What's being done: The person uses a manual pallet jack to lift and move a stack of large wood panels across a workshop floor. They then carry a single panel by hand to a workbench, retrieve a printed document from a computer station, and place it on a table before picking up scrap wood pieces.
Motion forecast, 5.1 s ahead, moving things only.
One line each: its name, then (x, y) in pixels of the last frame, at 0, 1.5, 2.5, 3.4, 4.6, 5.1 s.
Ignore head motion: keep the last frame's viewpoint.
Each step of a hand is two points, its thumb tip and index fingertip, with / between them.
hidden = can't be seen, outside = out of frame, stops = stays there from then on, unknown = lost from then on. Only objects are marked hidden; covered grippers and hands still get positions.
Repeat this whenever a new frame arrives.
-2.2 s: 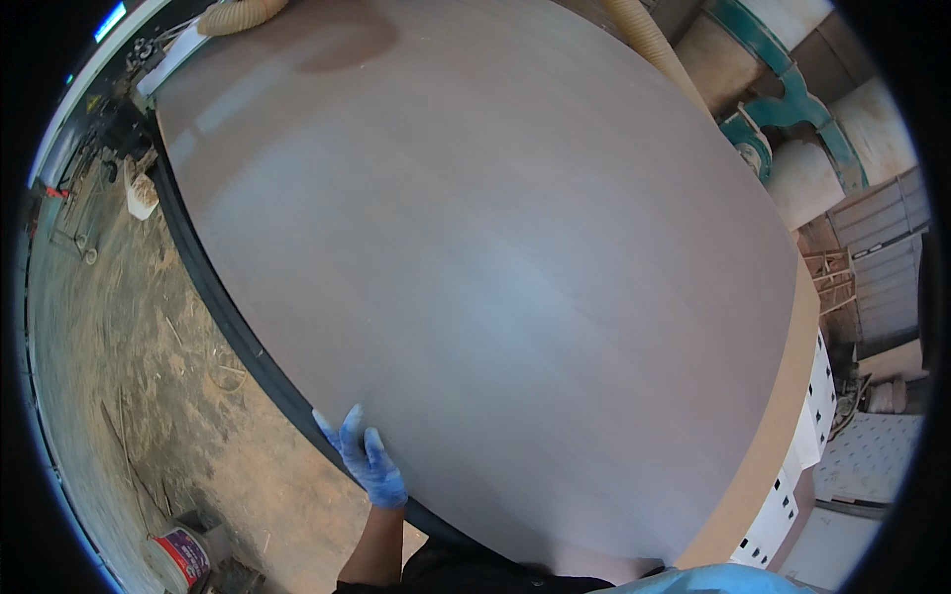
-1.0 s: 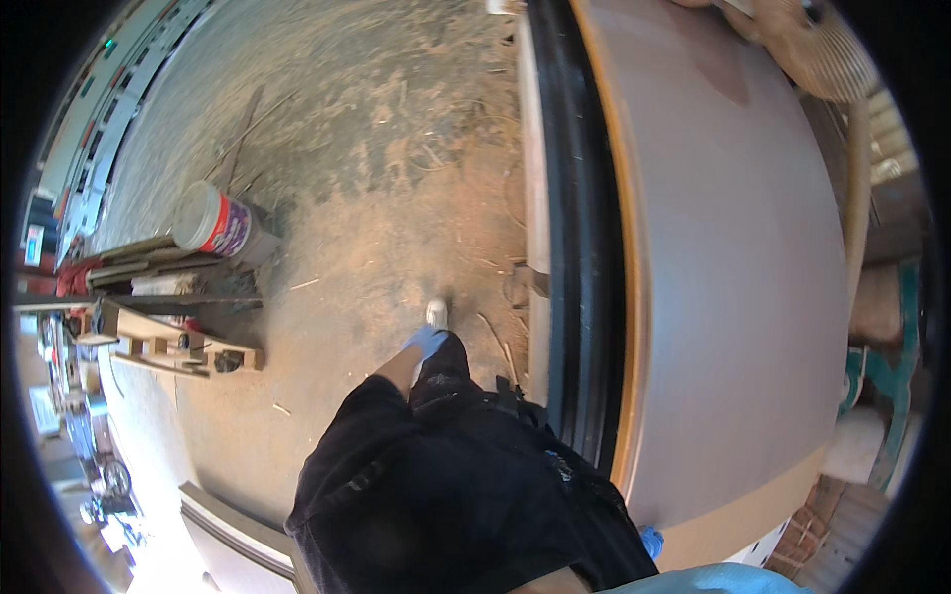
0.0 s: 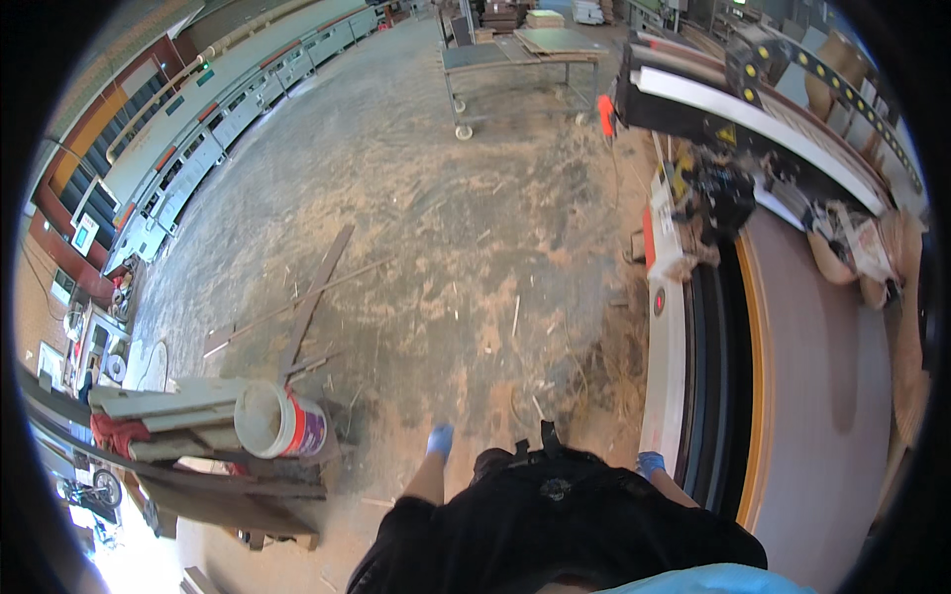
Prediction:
small brown wood panel with sticker: hidden (712, 92) (732, 108) (693, 81) (666, 55) (657, 49)
left hand: (451, 426)/(451, 425) (481, 178)/(481, 181) (698, 113)/(699, 114) (663, 95)/(659, 96) (640, 76)/(638, 76) (648, 58)/(647, 63)
right hand: (633, 456)/(634, 460) (594, 165)/(594, 172) (754, 158)/(767, 171) (697, 126)/(706, 131) (670, 77)/(676, 74) (662, 66)/(666, 62)

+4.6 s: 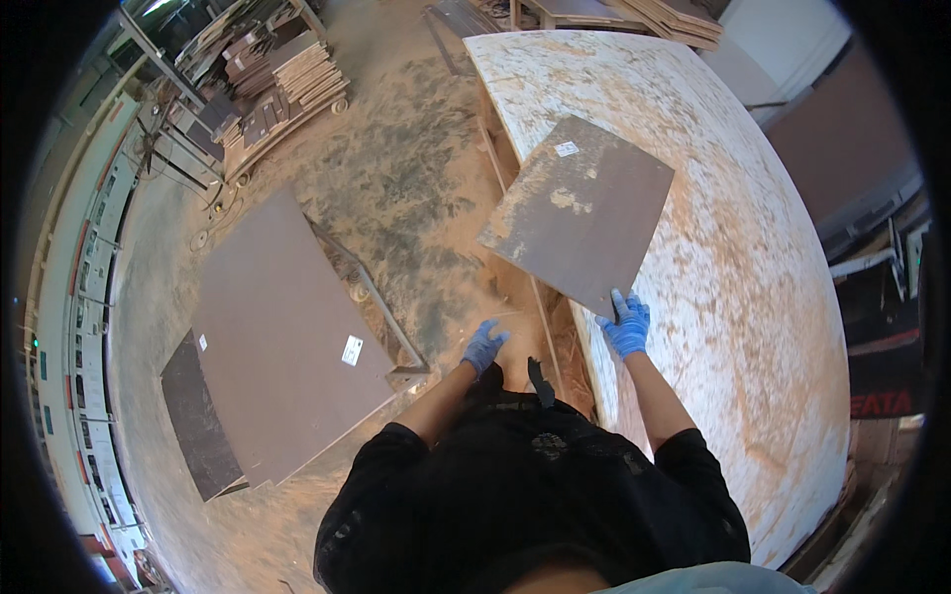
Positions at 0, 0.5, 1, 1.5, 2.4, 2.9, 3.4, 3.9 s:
small brown wood panel with sticker: (580, 212) (529, 125) (482, 70) (374, 116) (300, 45) stops
left hand: (505, 336)/(497, 321) (508, 176)/(509, 186) (465, 100)/(470, 106) (361, 110)/(366, 112) (290, 41)/(293, 42) (295, 89)/(302, 95) (346, 68)/(346, 71) (419, 55)/(421, 56)
right hand: (599, 322)/(617, 291) (562, 219)/(571, 192) (511, 120)/(518, 109) (402, 89)/(400, 94) (401, 39)/(403, 45) (414, 77)/(415, 83) (393, 91)/(395, 94) (436, 87)/(435, 94)

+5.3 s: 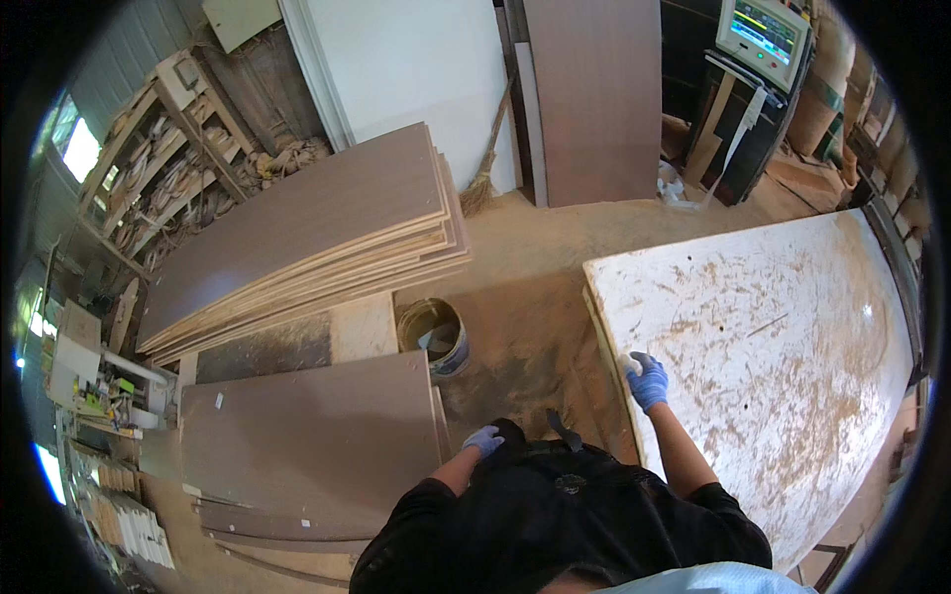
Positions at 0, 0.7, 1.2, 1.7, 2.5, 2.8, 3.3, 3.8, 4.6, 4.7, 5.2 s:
short strip of printed labels: hidden hidden hidden hidden (741, 70) (741, 70) (737, 69) (744, 67) (733, 83) (733, 82) (726, 86)
left hand: (504, 438)/(499, 431) (505, 290)/(503, 287) (500, 254)/(498, 256) (562, 195)/(557, 202) (666, 179)/(664, 182) (681, 166)/(681, 165) (717, 114)/(719, 116) (735, 86)/(733, 90) (730, 86)/(727, 79) (730, 85)/(726, 79) (718, 89)/(714, 76)
right hand: (628, 370)/(633, 357) (610, 276)/(625, 269) (608, 262)/(614, 261) (635, 214)/(642, 221) (741, 203)/(745, 208) (762, 148)/(767, 149) (760, 89)/(769, 88) (760, 88)/(762, 86) (780, 108)/(784, 103) stops

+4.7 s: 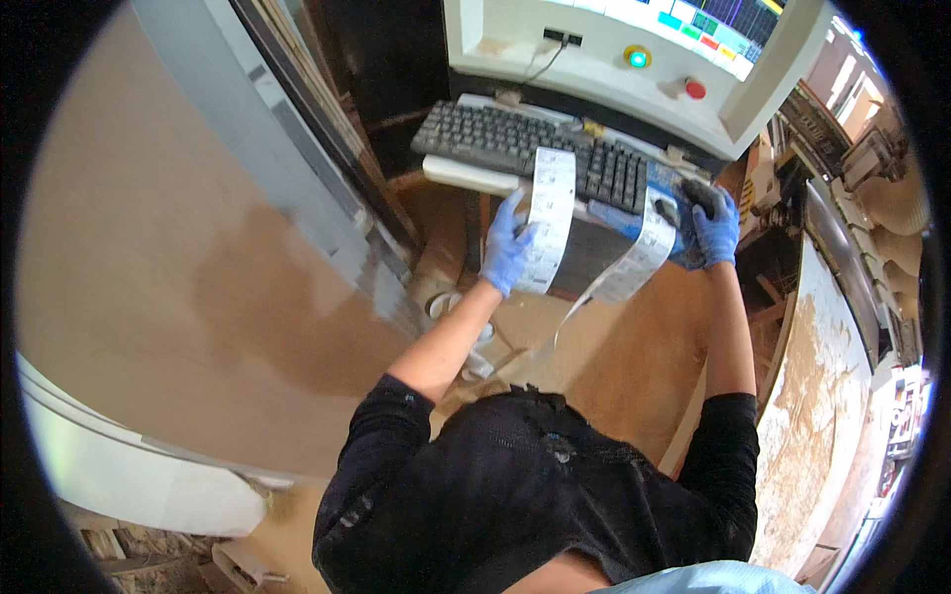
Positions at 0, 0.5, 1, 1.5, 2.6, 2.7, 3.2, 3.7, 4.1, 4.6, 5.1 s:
short strip of printed labels: (547, 220) (522, 203) (519, 206) (517, 204) (522, 204) (522, 204) (523, 204) (516, 201) (522, 211) (600, 354) (589, 470)
left hand: (538, 226)/(520, 191) (502, 226)/(478, 183) (500, 225)/(475, 181) (503, 221)/(475, 180) (502, 224)/(475, 177) (502, 224)/(475, 178) (500, 224)/(474, 180) (496, 221)/(468, 179) (516, 243)/(508, 216) (578, 358)/(590, 342) (603, 449)/(617, 440)
right hand: (700, 208)/(709, 188) (694, 209)/(696, 186) (695, 206)/(694, 185) (691, 202)/(692, 188) (695, 204)/(701, 181) (694, 202)/(701, 180) (695, 201)/(705, 183) (696, 202)/(704, 185) (702, 298)/(714, 288) (579, 397)/(594, 380) (546, 504)/(547, 500)

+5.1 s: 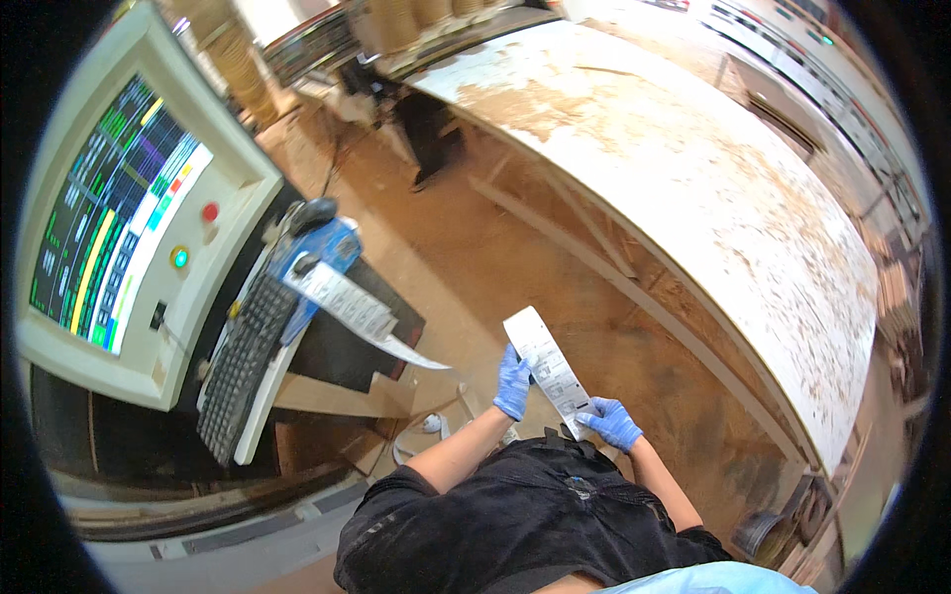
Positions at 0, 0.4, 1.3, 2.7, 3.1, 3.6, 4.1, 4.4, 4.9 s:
short strip of printed labels: (550, 371) (697, 406) (816, 399) (848, 393) (854, 355) (863, 285) (833, 247) (826, 239) (824, 228)
left hand: (532, 353)/(527, 336) (689, 378)/(690, 367) (821, 384)/(823, 381) (849, 388)/(848, 384) (854, 357)/(853, 352) (862, 278)/(861, 274) (830, 235)/(827, 232) (822, 228)/(820, 225) (824, 226)/(822, 226)
right hand: (578, 417)/(577, 413) (696, 467)/(692, 465) (769, 501)/(767, 501) (843, 467)/(841, 466) (851, 420)/(849, 418) (863, 368)/(862, 367) (863, 298)/(861, 297) (853, 292)/(850, 293) (843, 242)/(841, 243)

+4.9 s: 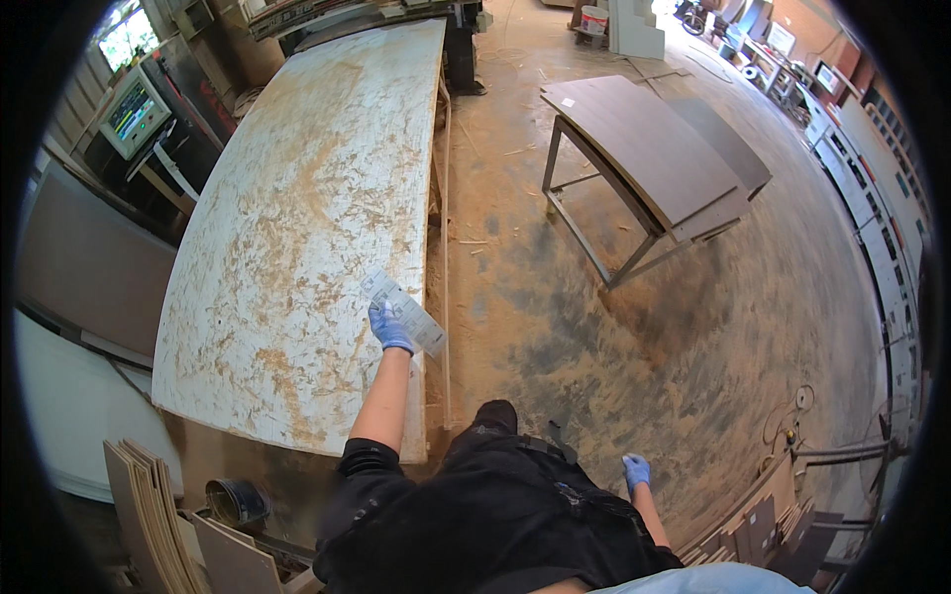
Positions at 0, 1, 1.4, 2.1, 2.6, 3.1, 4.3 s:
short strip of printed labels: (404, 312) (447, 144) (538, 129) (579, 136) (583, 139) (602, 149) (649, 123)
wheeled metal cart loaded with large panels: (654, 153) (654, 153) (651, 141) (656, 141) (658, 138) (662, 138) (679, 140)
left hand: (386, 301)/(381, 296) (439, 138)/(442, 140) (530, 121)/(536, 125) (578, 130)/(578, 133) (581, 134)/(582, 138) (599, 143)/(597, 147) (648, 107)/(650, 114)
right hand: (622, 456)/(624, 456) (635, 236)/(647, 234) (664, 213)/(682, 217) (684, 225)/(700, 237) (689, 229)/(704, 239) (708, 224)/(722, 235) (678, 186)/(691, 191)

